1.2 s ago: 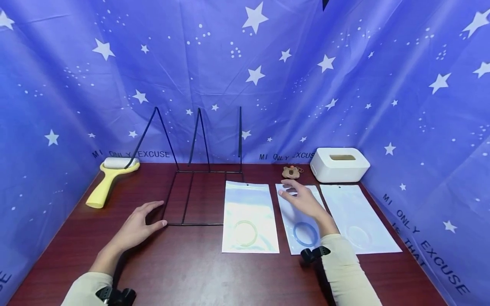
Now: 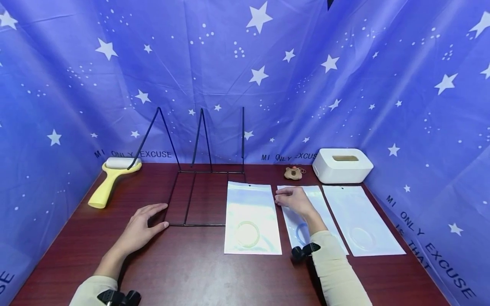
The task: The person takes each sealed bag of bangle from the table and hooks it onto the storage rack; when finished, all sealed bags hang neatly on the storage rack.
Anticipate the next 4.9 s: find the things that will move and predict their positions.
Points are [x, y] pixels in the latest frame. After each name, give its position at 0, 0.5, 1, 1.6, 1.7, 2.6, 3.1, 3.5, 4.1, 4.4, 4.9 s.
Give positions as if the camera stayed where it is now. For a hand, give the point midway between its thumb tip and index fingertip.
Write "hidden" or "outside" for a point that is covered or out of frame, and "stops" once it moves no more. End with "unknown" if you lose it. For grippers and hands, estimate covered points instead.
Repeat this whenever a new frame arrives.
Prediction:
sealed bag with yellow bangle: [252, 217] [252, 217] [252, 217] [252, 215] [252, 215] [253, 205] [253, 199] [253, 200] [238, 210] [223, 211] [196, 210]
right hand: [279, 195] [278, 196] [276, 194] [275, 189] [274, 189] [283, 181] [285, 183] [283, 186] [269, 195] [254, 196] [222, 194]

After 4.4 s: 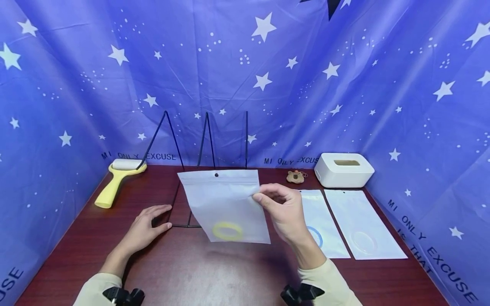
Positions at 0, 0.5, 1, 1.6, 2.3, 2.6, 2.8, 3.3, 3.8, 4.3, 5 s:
sealed bag with yellow bangle: [228, 209] [202, 208] [186, 204] [173, 207] [157, 201] [155, 201] [153, 201] [151, 196] [155, 189] [159, 177] [163, 160]
left hand: [173, 216] [164, 214] [159, 222] [154, 229] [136, 222] [135, 222] [134, 220] [132, 210] [135, 203] [138, 189] [141, 171]
right hand: [258, 195] [227, 193] [210, 190] [198, 192] [187, 185] [184, 183] [182, 181] [182, 174] [185, 167] [187, 155] [192, 143]

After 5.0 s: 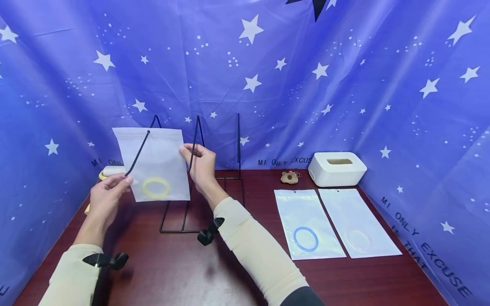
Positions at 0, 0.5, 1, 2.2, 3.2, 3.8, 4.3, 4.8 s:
sealed bag with yellow bangle: [154, 166] [158, 160] [160, 154] [162, 151] stops
left hand: [131, 178] [137, 171] [139, 165] [135, 166] [154, 205] [161, 215] [165, 221] unknown
right hand: [182, 147] [184, 140] [186, 135] [190, 140] [248, 162] [296, 171] [316, 180] [330, 186]

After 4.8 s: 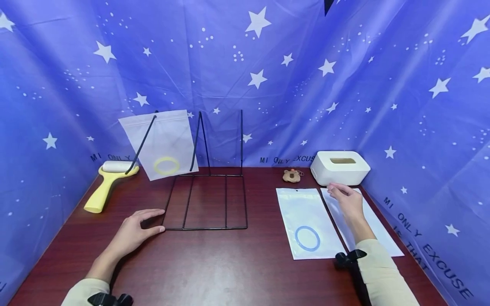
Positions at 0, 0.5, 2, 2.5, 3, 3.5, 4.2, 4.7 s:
right hand: [334, 186] [329, 187] [322, 196] [321, 196] [320, 198] [320, 198] [320, 189] [319, 187]

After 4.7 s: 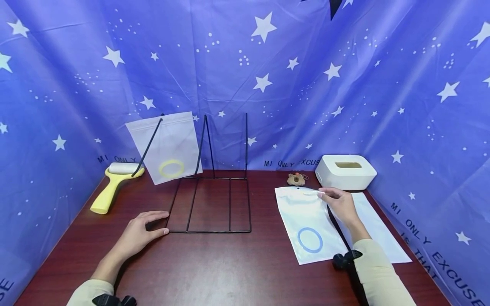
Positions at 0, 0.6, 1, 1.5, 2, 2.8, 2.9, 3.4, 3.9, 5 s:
sealed bag with blue bangle: [310, 224] [309, 223] [308, 222] [306, 216] [297, 209] [278, 201] [276, 202] [259, 207] [241, 207] [213, 210]
left hand: [170, 223] [170, 223] [171, 223] [171, 223] [171, 224] [171, 223] [170, 223] [172, 223] [182, 221] [193, 238]
right hand: [324, 191] [326, 184] [325, 184] [330, 180] [329, 177] [315, 176] [313, 177] [298, 181] [277, 181] [248, 185]

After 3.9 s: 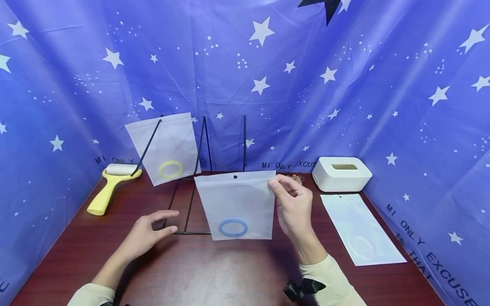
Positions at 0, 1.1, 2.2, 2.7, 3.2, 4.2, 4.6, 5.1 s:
sealed bag with blue bangle: [239, 207] [212, 211] [203, 196] [202, 181] [203, 171] [206, 157] stops
left hand: [180, 221] [191, 239] [182, 222] [181, 206] [181, 195] [186, 180] stops
right hand: [274, 181] [246, 185] [235, 170] [234, 155] [234, 145] [233, 129] stops

